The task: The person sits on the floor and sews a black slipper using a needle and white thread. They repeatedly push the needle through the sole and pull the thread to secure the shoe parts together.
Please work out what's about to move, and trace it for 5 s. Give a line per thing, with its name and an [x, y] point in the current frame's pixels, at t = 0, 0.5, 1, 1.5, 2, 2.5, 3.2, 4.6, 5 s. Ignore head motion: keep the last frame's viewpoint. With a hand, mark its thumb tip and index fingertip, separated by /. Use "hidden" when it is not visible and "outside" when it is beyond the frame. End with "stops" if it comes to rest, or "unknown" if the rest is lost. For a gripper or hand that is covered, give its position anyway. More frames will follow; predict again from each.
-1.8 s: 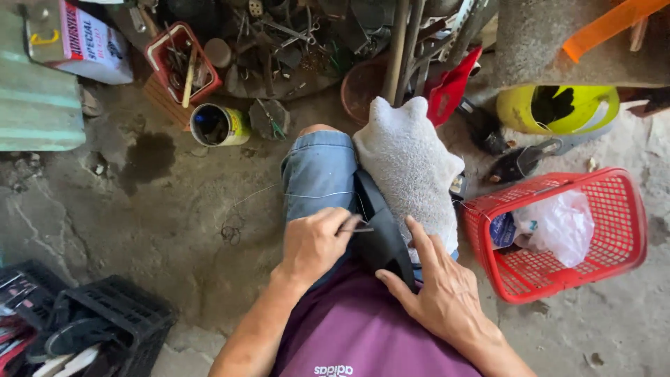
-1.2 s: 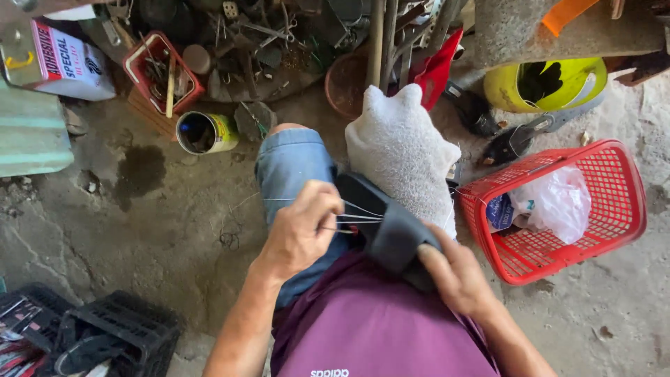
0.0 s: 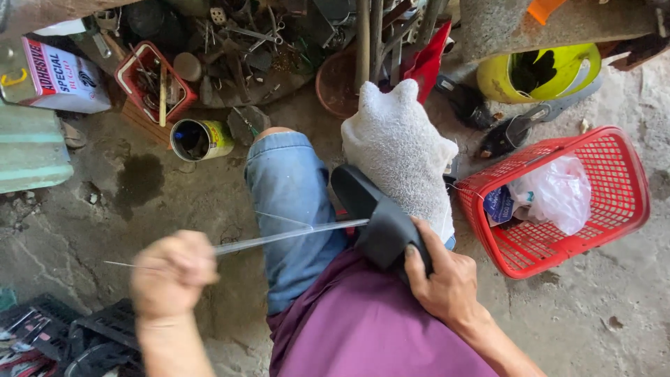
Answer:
black slide slipper: [381, 222] [373, 229] [373, 228] [373, 230] [373, 230] [355, 232] [380, 222] [410, 213] [416, 212]
sewing needle (awl): [126, 265] [239, 261] [333, 257] [338, 235] [308, 224] [343, 258] [378, 217] [396, 201] [387, 203]
white thread: [293, 234] [274, 246] [459, 196] [478, 184] [399, 221] [303, 263] hidden [381, 221] [409, 212]
left hand: [183, 260]/[184, 270] [77, 288]/[89, 295] [335, 244]/[339, 232] [330, 233]/[347, 237] [317, 229]/[323, 202] [314, 294]/[325, 269] [342, 241]/[348, 242] [377, 217]/[363, 221] [390, 193]/[379, 206]
right hand: [410, 252]/[413, 219] [497, 219]/[485, 210] [409, 237]/[401, 209] [472, 198]/[463, 213] [422, 267]/[436, 267] [373, 264]/[383, 290] [408, 239]/[406, 278] [456, 180]/[462, 203] [454, 180]/[460, 202]

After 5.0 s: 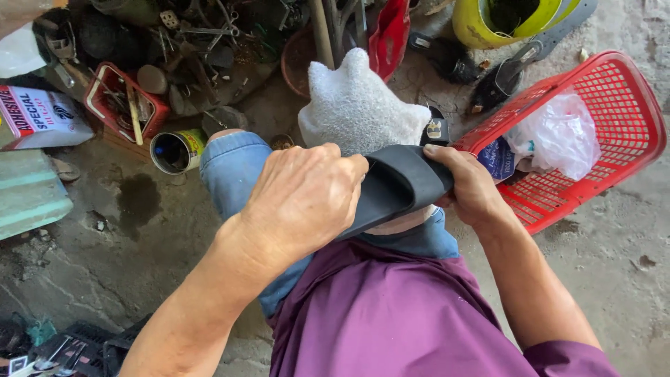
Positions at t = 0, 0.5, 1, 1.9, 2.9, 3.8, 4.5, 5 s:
black slide slipper: [396, 186] [395, 186] [359, 193] [332, 200] [343, 218] [342, 213] [341, 218] [338, 217]
sewing needle (awl): [344, 187] [336, 191] [329, 194] hidden [312, 220] [307, 215] hidden hidden
white thread: [376, 191] [411, 173] [445, 156] [414, 199] [365, 204] [365, 204] [295, 221] [290, 213]
left hand: [346, 175]/[337, 191] [340, 177]/[339, 190] [326, 205]/[336, 187] [303, 200]/[304, 202] [316, 227]/[315, 216] [330, 231]/[315, 171] [308, 235]/[265, 210] [278, 226]/[256, 220]
right hand: [427, 146]/[437, 169] [426, 145]/[436, 168] [403, 208]/[401, 194] [369, 235]/[359, 202] [380, 208]/[370, 182] [401, 239]/[352, 203] [391, 238]/[342, 215] [406, 240]/[390, 239]

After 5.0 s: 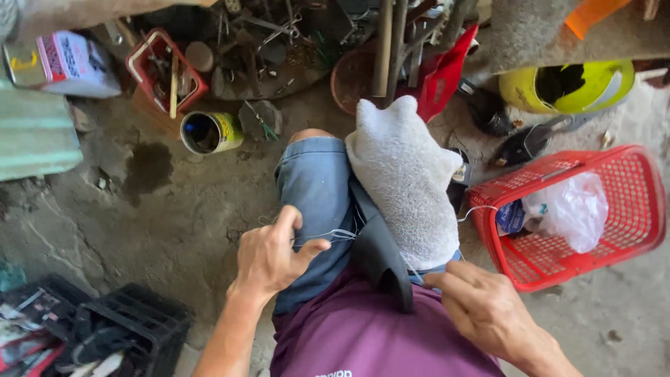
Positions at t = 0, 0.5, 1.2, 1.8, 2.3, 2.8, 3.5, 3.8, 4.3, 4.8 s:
black slide slipper: [378, 248] [379, 263] [380, 241] [407, 240] [409, 236] [411, 238] [415, 238] stops
sewing needle (awl): hidden hidden hidden [371, 234] [408, 239] [404, 238] [390, 233] [411, 234] [386, 231] [392, 235]
white thread: [335, 235] [322, 238] [347, 239] [373, 220] [290, 258] [285, 264] [286, 264] [288, 263] [286, 264] [279, 272]
left hand: [322, 245]/[293, 230] [328, 249]/[302, 236] [340, 251]/[331, 259] [362, 220]/[365, 219] [380, 215]/[388, 216] [382, 221]/[396, 215] [388, 228]/[393, 223] [404, 229]/[403, 225] [396, 238]/[391, 234] [390, 240]/[391, 232]
right hand: [442, 287]/[425, 282] [346, 237]/[347, 225] [385, 282]/[403, 233] [442, 246]/[461, 272] [450, 244]/[443, 265] [453, 242]/[445, 261] [456, 245]/[448, 258] [458, 245]/[449, 255] [458, 247]/[454, 259] [459, 238]/[451, 253]

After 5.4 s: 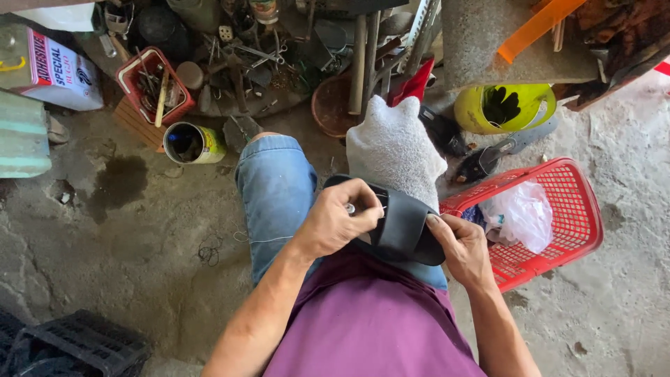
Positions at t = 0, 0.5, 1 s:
black slide slipper: [393, 222] [387, 203] [387, 203]
sewing needle (awl): [358, 209] [144, 262] hidden
white thread: [270, 240] [267, 223] [300, 206]
left hand: [379, 210]/[379, 204] [160, 272]/[167, 250] [158, 236]/[136, 215]
right hand: [432, 221]/[434, 243] [423, 205]/[448, 229] [425, 200]/[452, 224]

